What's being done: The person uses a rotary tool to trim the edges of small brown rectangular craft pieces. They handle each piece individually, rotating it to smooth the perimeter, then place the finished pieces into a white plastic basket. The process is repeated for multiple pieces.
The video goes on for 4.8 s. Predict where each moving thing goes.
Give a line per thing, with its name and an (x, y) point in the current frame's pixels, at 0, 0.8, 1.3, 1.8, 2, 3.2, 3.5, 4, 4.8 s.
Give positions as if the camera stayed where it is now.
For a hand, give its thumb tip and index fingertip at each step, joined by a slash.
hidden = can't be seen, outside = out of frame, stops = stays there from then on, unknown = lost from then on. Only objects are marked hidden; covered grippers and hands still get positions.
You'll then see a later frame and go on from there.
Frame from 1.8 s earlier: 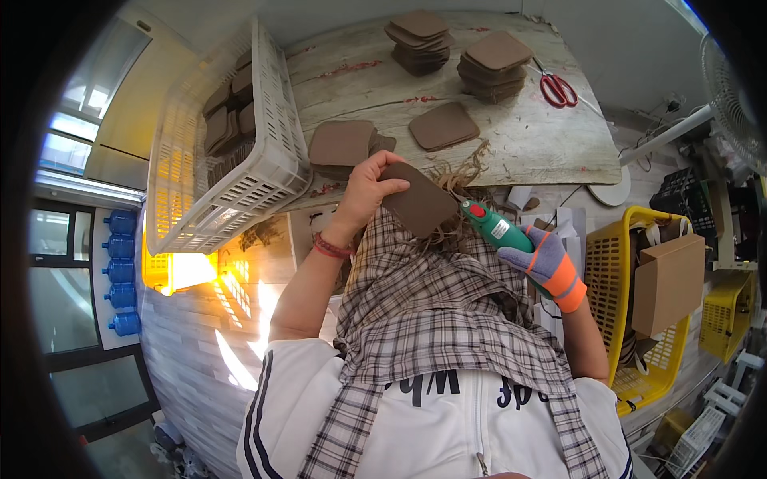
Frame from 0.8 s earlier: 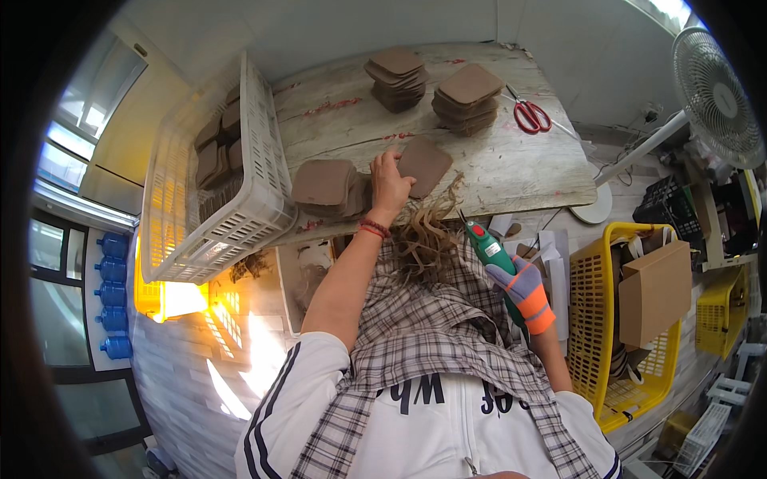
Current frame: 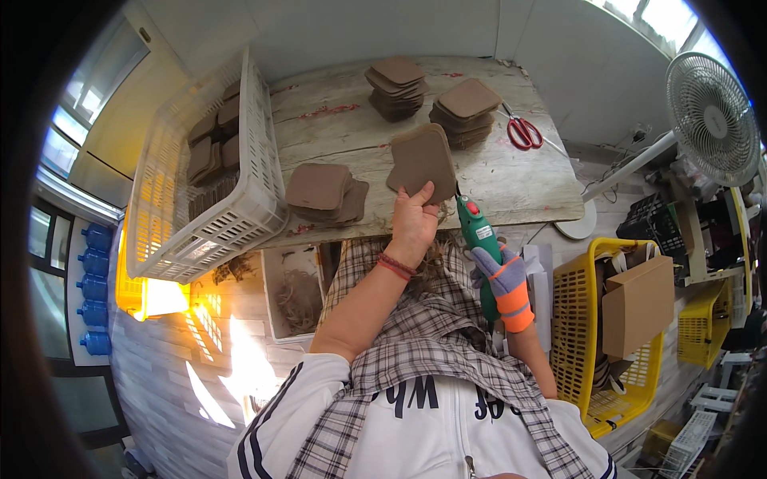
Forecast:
green rotary trimming tool: (481, 235) (496, 234) (479, 251) (475, 256) (473, 260) (469, 259) (460, 265) (478, 263) (478, 238)
brown rounded craft piece: (424, 163) (429, 199) (420, 235) (404, 233) (400, 233) (396, 248) (384, 243) (320, 187) (320, 187)
brown rounded craft piece: (394, 180) (394, 180) (394, 180) (394, 180) (394, 180) (394, 180) (394, 180) (394, 180) (415, 162)
left hand: (429, 183)/(414, 166) (421, 216)/(421, 192) (408, 245)/(416, 223) (390, 226)/(387, 216) (387, 220)/(385, 211) (391, 235)/(394, 215) (378, 223)/(375, 209) (355, 163)/(349, 142) (413, 172)/(406, 163)
right hand: (475, 250)/(478, 253) (494, 254)/(496, 251) (477, 271)/(482, 265) (478, 274)/(479, 274) (476, 279)/(478, 277) (470, 279)/(474, 271) (462, 285)/(468, 275) (478, 280)/(483, 275) (474, 254)/(479, 252)

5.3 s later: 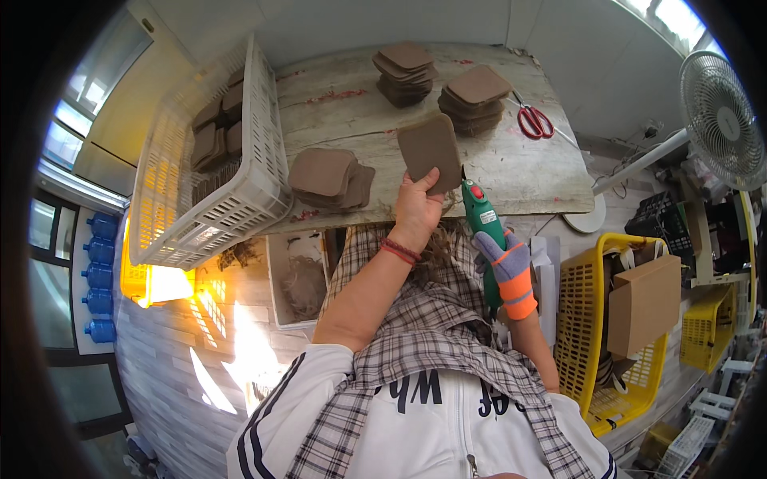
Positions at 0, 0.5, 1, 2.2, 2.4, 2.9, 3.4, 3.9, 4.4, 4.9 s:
green rotary trimming tool: (483, 219) (500, 205) (499, 234) (478, 253) (474, 256) (464, 255) (482, 254) (477, 261) (469, 249) (463, 234)
brown rounded craft piece: (430, 153) (450, 179) (431, 192) (406, 225) (409, 234) (421, 260) (321, 171) (328, 178) hidden hidden
thick stack of trimmed brown pieces: (326, 182) (326, 182) (326, 182) (326, 182) (326, 182) (326, 182) (326, 182) (332, 185) (345, 182) (347, 192)
left hand: (434, 168)/(426, 155) (451, 195)/(447, 176) (419, 202)/(423, 176) (401, 209)/(400, 202) (407, 218)/(406, 211) (426, 247)/(435, 226) (305, 165)/(303, 146) (315, 194)/(331, 154) (335, 197)/(329, 154) (343, 208)/(336, 167)
right hand: (479, 235)/(483, 235) (496, 221)/(497, 223) (499, 253)/(501, 247) (480, 272)/(483, 269) (477, 274)/(481, 270) (468, 273)/(471, 268) (484, 273)/(488, 269) (478, 278)/(483, 274) (469, 267)/(474, 259) (461, 253)/(467, 248)

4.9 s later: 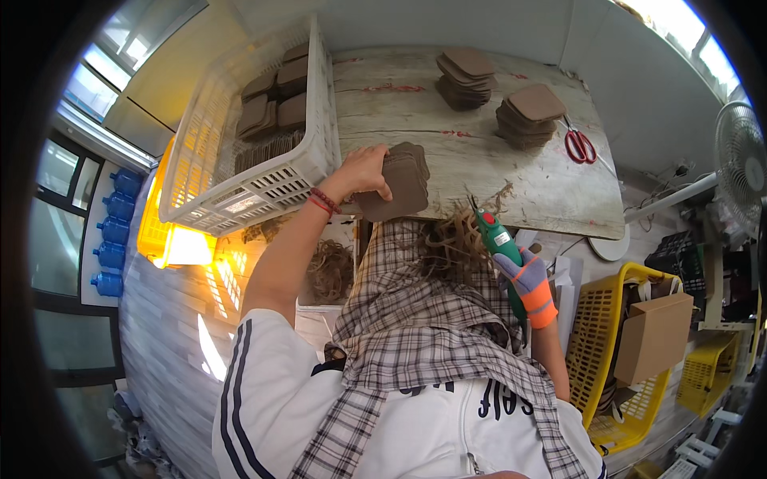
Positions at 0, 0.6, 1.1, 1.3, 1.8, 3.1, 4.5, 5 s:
green rotary trimming tool: (499, 241) (492, 215) (457, 175) (481, 173) (527, 178) (549, 210) (554, 227) (558, 237)
thick stack of trimmed brown pieces: (395, 182) (404, 181) (410, 176) (415, 187) (465, 157) (201, 105) (225, 185) (227, 181)
left hand: (386, 198)/(383, 158) (401, 199)/(394, 152) (407, 185)/(406, 138) (401, 194)/(412, 161) (459, 169)/(462, 129) (209, 108)/(187, 92) (241, 186)/(220, 179) (352, 152)/(362, 136)
right hand: (495, 258)/(500, 255) (488, 230)/(493, 231) (451, 181)/(465, 188) (474, 181)/(484, 188) (521, 185)/(525, 193) (548, 214)/(551, 227) (554, 231)/(555, 243) (556, 245)/(556, 255)

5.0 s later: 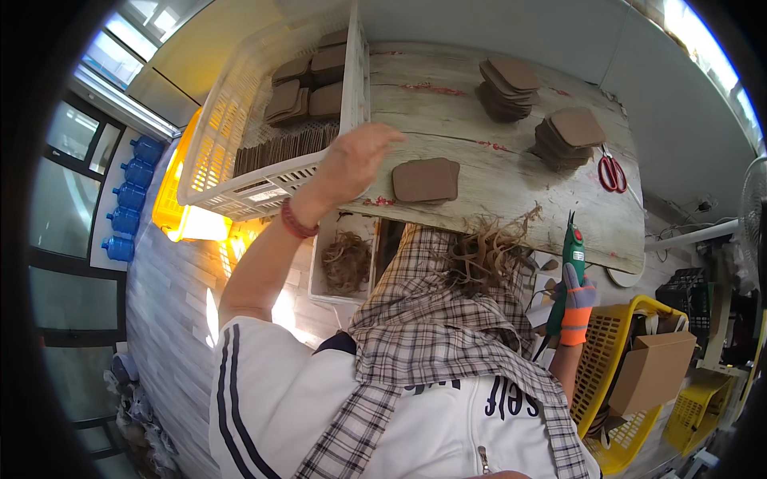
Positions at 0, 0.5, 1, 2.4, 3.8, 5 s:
green rotary trimming tool: (573, 257) (540, 246) (481, 205) (554, 252) (556, 272) (545, 279)
thin stack of trimmed brown pieces: (425, 181) (433, 181) (439, 185) (230, 177) hidden hidden
stack of untrimmed brown pieces: (508, 89) (508, 89) (508, 89) (508, 89) (508, 89) (493, 157)
left hand: (385, 150)/(398, 135) (422, 186)/(419, 164) (431, 188)/(435, 173) (229, 190)/(233, 187) (493, 46)/(456, 44) (475, 165)/(471, 126)
right hand: (570, 265)/(568, 274) (532, 259)/(537, 262) (472, 216)/(485, 220) (552, 266)/(554, 273) (547, 282)/(551, 283) (536, 290)/(543, 290)

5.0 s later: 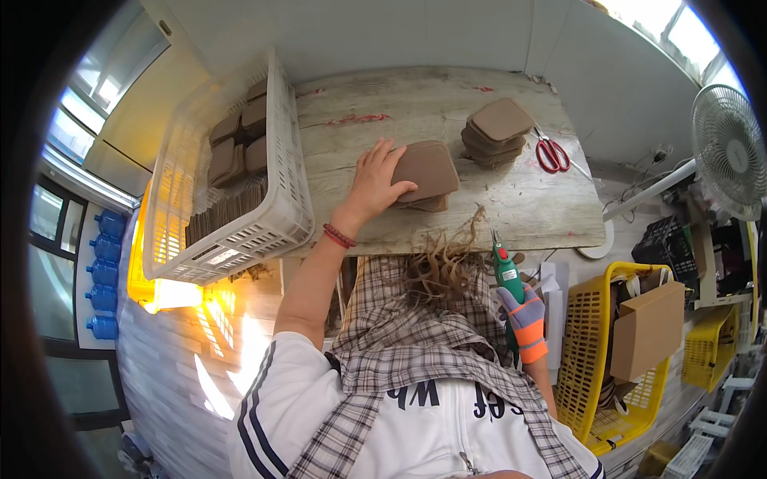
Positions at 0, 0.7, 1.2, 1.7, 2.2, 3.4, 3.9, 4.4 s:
green rotary trimming tool: (508, 277) (505, 270) (506, 256) (504, 250) (506, 250) (521, 281) (506, 285) (491, 294)
brown rounded craft piece: (424, 168) (431, 166) (434, 164) (398, 139) (453, 164) (461, 231) (451, 262) (421, 265)
left hand: (412, 185)/(401, 147) (421, 175)/(411, 143) (429, 162)/(411, 154) (386, 135)/(381, 132) (445, 173)/(439, 156) (447, 233)/(450, 214) (440, 260)/(448, 242) (415, 247)/(413, 235)
right hand: (501, 290)/(509, 288) (497, 284)/(505, 279) (498, 274)/(506, 269) (494, 267)/(505, 260) (497, 273)/(503, 261) (517, 301)/(520, 294) (501, 304)/(505, 293) (492, 314)/(497, 307)

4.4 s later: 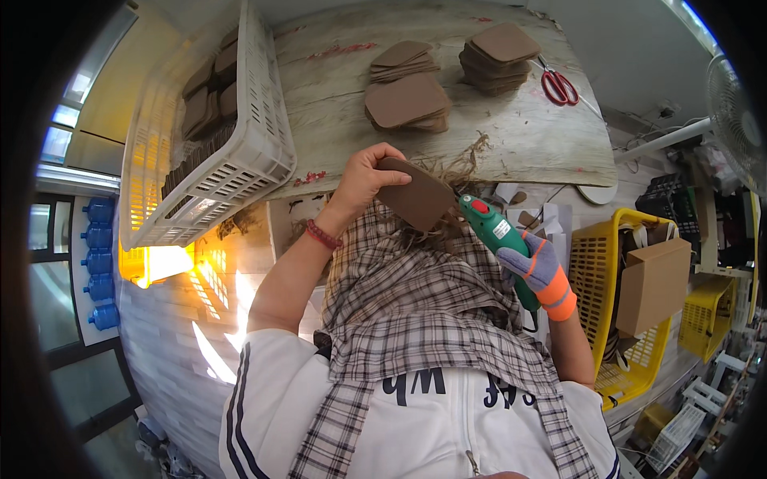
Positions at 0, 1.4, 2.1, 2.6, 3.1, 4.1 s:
green rotary trimming tool: (496, 231) (497, 219) (506, 217) (516, 158) (541, 169) (521, 206)
brown rounded craft piece: (415, 194) (344, 146) stops
brown rounded craft piece: (400, 53) (400, 53) (402, 46) (441, 44) (495, 86) (449, 161)
left hand: (407, 177)/(404, 163) (335, 112)/(335, 97) (396, 52)/(382, 44) (433, 60)/(423, 48) (490, 100)/(480, 78) (435, 168)/(446, 146)
right hand: (498, 254)/(503, 246) (495, 237)/(497, 234) (504, 234)/(507, 232) (505, 180)/(510, 171) (530, 191)/(532, 186) (518, 232)/(520, 216)

